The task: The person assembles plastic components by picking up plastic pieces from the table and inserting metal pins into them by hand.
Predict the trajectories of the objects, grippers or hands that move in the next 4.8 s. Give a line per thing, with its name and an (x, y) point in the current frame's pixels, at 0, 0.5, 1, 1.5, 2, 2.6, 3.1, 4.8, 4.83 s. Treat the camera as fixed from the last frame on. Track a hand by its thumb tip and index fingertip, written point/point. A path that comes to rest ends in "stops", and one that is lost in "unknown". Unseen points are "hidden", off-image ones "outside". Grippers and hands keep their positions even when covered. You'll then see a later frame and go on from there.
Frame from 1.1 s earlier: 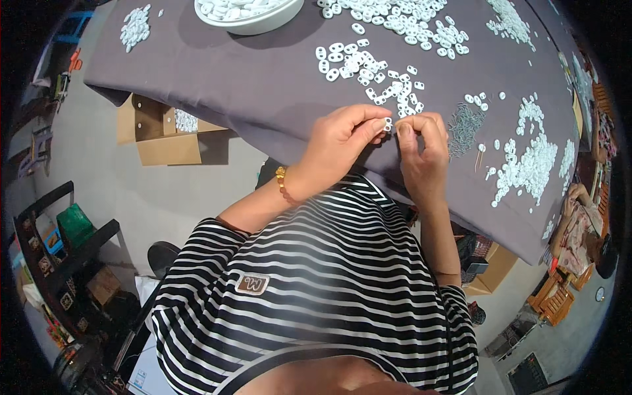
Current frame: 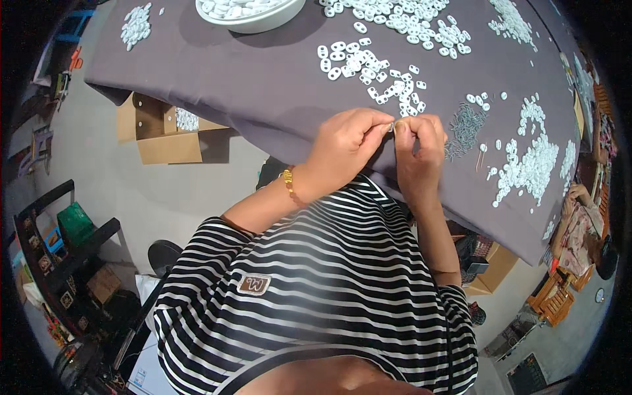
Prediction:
white oval plastic base piece: (391, 126) (387, 126) (388, 125) (367, 114) (357, 108) (358, 102) (370, 104) (381, 116) (381, 116)
white oval plastic cover piece: hidden hidden hidden hidden hidden (385, 95) (392, 108) (385, 107) (385, 108)
small metal pin: (394, 124) (392, 124) (383, 119) (374, 113) (364, 107) (365, 101) hidden hidden hidden
left hand: (383, 129)/(387, 119) (380, 125)/(385, 122) (381, 124)/(386, 122) (360, 111)/(366, 108) (350, 107)/(354, 102) (350, 100)/(356, 98) (361, 100)/(366, 98) (374, 107)/(378, 108) (374, 107)/(378, 108)
right hand: (400, 125)/(402, 127) (398, 127)/(398, 126) (395, 126)/(395, 127) (396, 101)/(393, 93) (382, 90)/(370, 72) (392, 92)/(383, 88) (397, 109)/(387, 100) (393, 114)/(390, 106) (394, 114)/(391, 106)

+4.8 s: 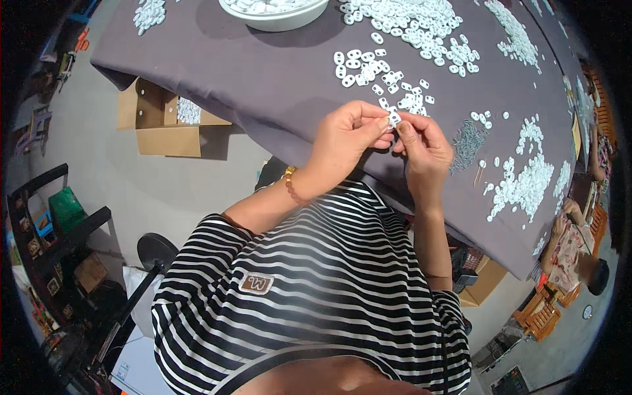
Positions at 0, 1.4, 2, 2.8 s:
left hand: (383, 117)/(387, 118) (388, 126)/(398, 117) (389, 124)/(393, 119) outside
right hand: (402, 125)/(399, 117) (390, 137)/(401, 117) (392, 136)/(398, 122) (401, 139)/(402, 123)

